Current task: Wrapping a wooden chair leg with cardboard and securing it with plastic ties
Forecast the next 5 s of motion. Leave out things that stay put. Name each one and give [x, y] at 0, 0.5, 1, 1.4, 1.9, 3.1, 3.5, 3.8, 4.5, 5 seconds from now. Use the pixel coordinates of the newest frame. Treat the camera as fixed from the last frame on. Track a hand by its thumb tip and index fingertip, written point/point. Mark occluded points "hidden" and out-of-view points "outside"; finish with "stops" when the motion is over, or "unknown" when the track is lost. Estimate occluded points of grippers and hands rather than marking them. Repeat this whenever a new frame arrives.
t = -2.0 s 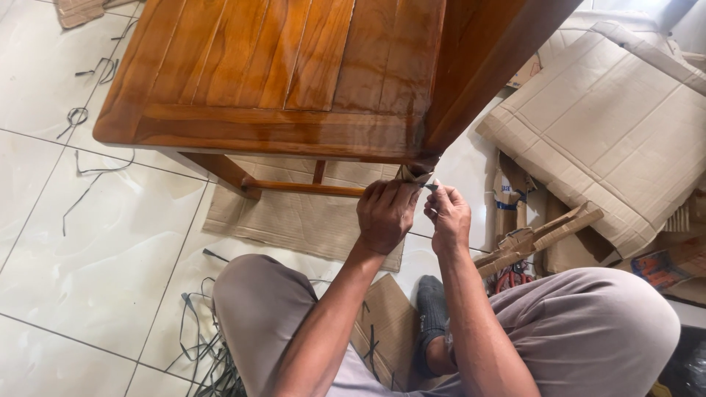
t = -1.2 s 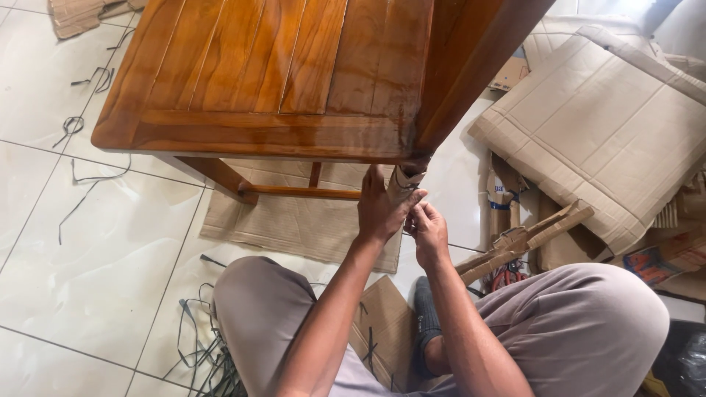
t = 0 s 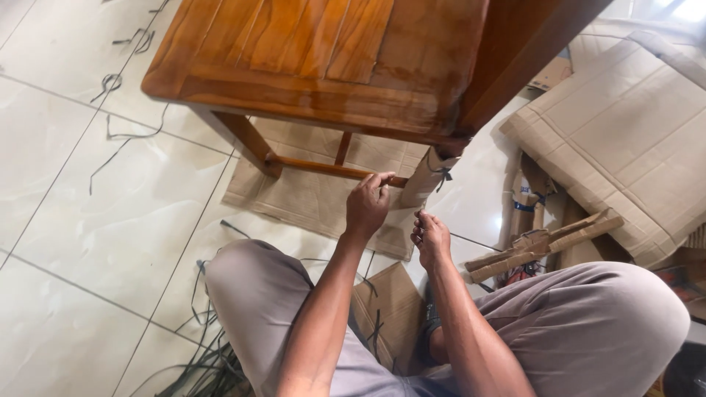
black plastic tie: hidden hidden hidden [239, 274] [263, 247] [441, 209] [456, 174] [448, 199] [421, 189] [419, 199]
left hand: [385, 190]/[396, 176] [321, 240]/[323, 229] [265, 279]/[257, 280] [253, 277]/[251, 273] [247, 238]/[238, 232] [413, 203]/[403, 183] [421, 207]/[417, 182] [417, 193]/[412, 167] [412, 183]/[415, 181] [416, 199]/[415, 197]
right hand: [421, 211]/[417, 214] [372, 224]/[370, 228] [314, 244]/[314, 248] [311, 245]/[313, 250] [294, 233]/[294, 233] [465, 230]/[466, 235] [468, 185]/[467, 184] [443, 181]/[438, 180] [439, 182]/[435, 180] [441, 203]/[436, 203]

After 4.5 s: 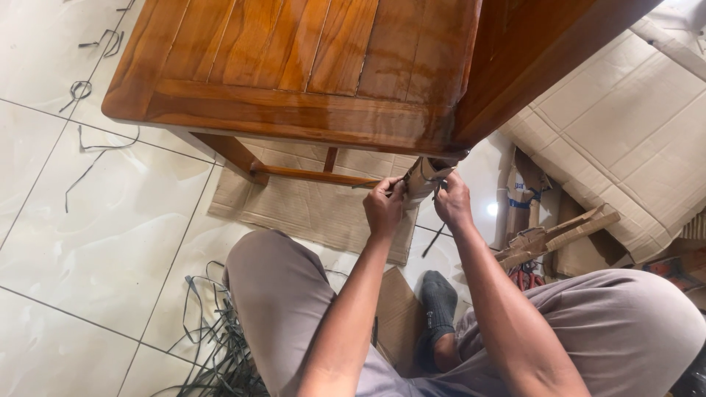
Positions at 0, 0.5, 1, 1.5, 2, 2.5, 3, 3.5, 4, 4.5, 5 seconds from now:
black plastic tie: [413, 187] [411, 198] [416, 211] [415, 206] [422, 205] [423, 202] [424, 203] [424, 204] [423, 202] [424, 203] [419, 197]
left hand: [403, 182]/[406, 179] [408, 198]/[407, 195] [419, 212]/[417, 213] [415, 220]/[416, 218] [419, 211]/[419, 210] [424, 210]/[424, 208] [425, 205]/[420, 211] [423, 201]/[419, 205] [421, 211]/[423, 206] [426, 210]/[420, 216] [411, 207]/[410, 211]
right hand: [431, 179]/[427, 177] [434, 202]/[429, 202] [414, 229]/[411, 227] [415, 209]/[418, 205] [423, 207]/[423, 206] [432, 208]/[426, 202] [430, 212]/[428, 207] [430, 203]/[428, 207] [429, 210]/[425, 203] [439, 197]/[442, 190] [440, 178]/[438, 172]

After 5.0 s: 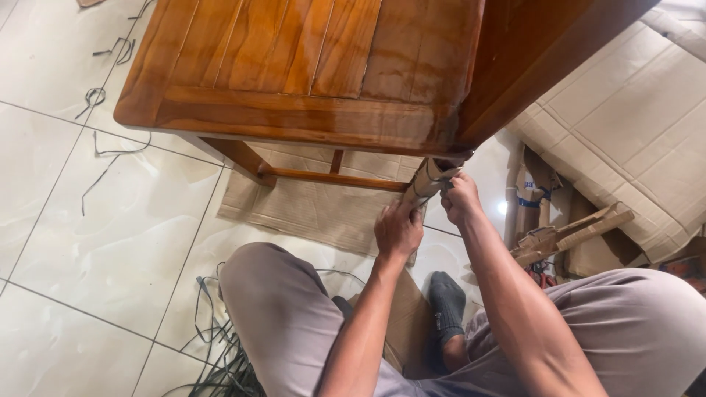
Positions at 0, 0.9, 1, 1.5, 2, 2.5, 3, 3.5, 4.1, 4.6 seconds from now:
left hand: [415, 210]/[414, 213] [420, 219]/[416, 227] [418, 216]/[413, 225] [423, 220]/[419, 230] [446, 210]/[438, 221] [427, 199]/[421, 206] [428, 200]/[425, 202] [427, 201]/[426, 203] [427, 214]/[432, 204] [429, 202]/[426, 203]
right hand: [444, 180]/[443, 174] [444, 183]/[438, 181] [445, 187]/[439, 185] [431, 207]/[430, 199] [431, 208]/[431, 199] [429, 207]/[429, 202] [431, 202]/[434, 199] [431, 203]/[434, 198] [433, 206]/[429, 197] [432, 207]/[427, 199]

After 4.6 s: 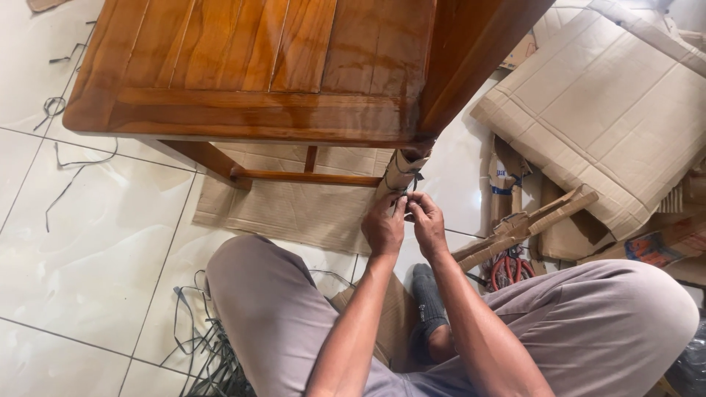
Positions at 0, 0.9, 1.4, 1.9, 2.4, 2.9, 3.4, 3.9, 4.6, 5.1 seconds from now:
left hand: [405, 198]/[403, 199] [402, 195]/[399, 193] [395, 193]/[393, 193] [404, 191]/[399, 190] [408, 190]/[404, 193] [405, 198]/[409, 194] [408, 207]/[415, 190] [386, 209]/[391, 198] [398, 211]/[377, 187] [371, 226]/[368, 215]
right hand: [410, 202]/[404, 195] [418, 193]/[425, 186] [424, 184]/[432, 178] [416, 194]/[418, 200] [411, 195]/[410, 201] [404, 197]/[408, 186] [408, 201]/[406, 194] [409, 202]/[409, 190] [399, 212]/[402, 192] [399, 235]/[399, 223]

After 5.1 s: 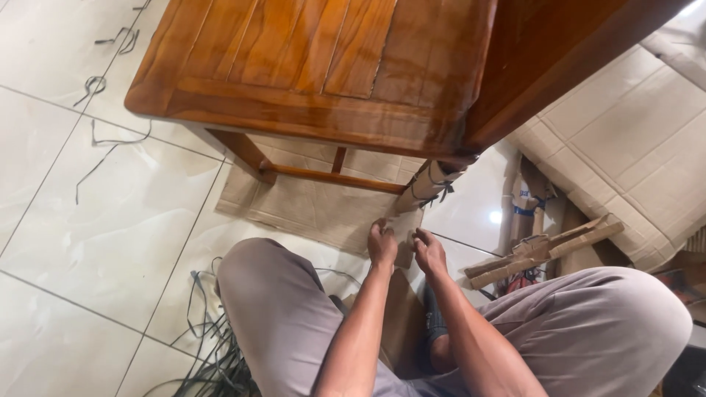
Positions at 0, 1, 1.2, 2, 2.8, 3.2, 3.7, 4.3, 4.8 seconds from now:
black plastic tie: hidden hidden hidden hidden [229, 310] [227, 295] [265, 272] [386, 224] [439, 244]
left hand: [389, 230]/[386, 219] [289, 282]/[286, 274] [279, 288]/[275, 281] [288, 297]/[289, 290] [232, 308]/[224, 310] [211, 296]/[210, 294] [260, 269]/[257, 271] [322, 227]/[319, 224] [402, 211]/[400, 199]
right hand: [416, 241]/[416, 229] [321, 279]/[319, 268] [311, 286]/[309, 273] [311, 292]/[305, 281] [320, 278]/[316, 273] [298, 277]/[295, 271] [271, 276]/[275, 277] [391, 230]/[393, 231] [457, 196]/[456, 199]

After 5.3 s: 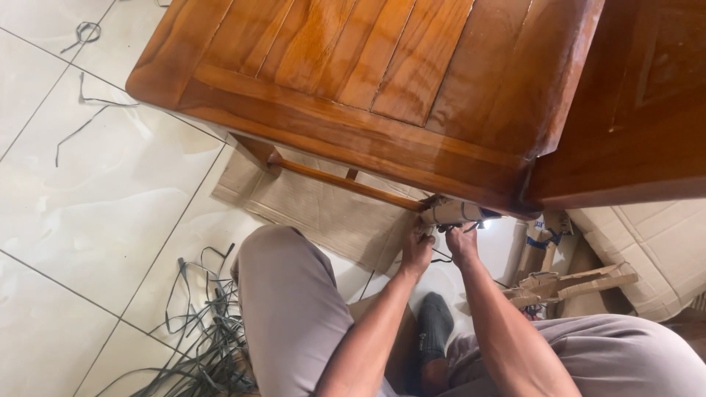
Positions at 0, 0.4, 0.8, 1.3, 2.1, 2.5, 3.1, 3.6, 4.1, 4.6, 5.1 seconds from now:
black plastic tie: [440, 254] [453, 260] [454, 261] [431, 235] [422, 250] [423, 251] [434, 249] [448, 247] [422, 233] [417, 229] [417, 230]
left hand: [435, 236]/[436, 224] [423, 220]/[411, 201] [417, 217]/[414, 220] [421, 224]/[422, 225] [427, 246]/[421, 246] [425, 252]/[425, 245] [428, 262]/[432, 261] [439, 267]/[437, 257] [411, 233]/[399, 213] [415, 219]/[404, 208] [406, 227]/[402, 229]
right hand: [450, 224]/[443, 225] [451, 228]/[440, 234] [447, 222]/[437, 230] [449, 235]/[447, 232] [423, 269]/[419, 270] [427, 272]/[420, 265] [434, 247]/[436, 240] [456, 237]/[460, 234] [462, 218]/[462, 219] [458, 218]/[458, 216] [453, 221]/[450, 215]

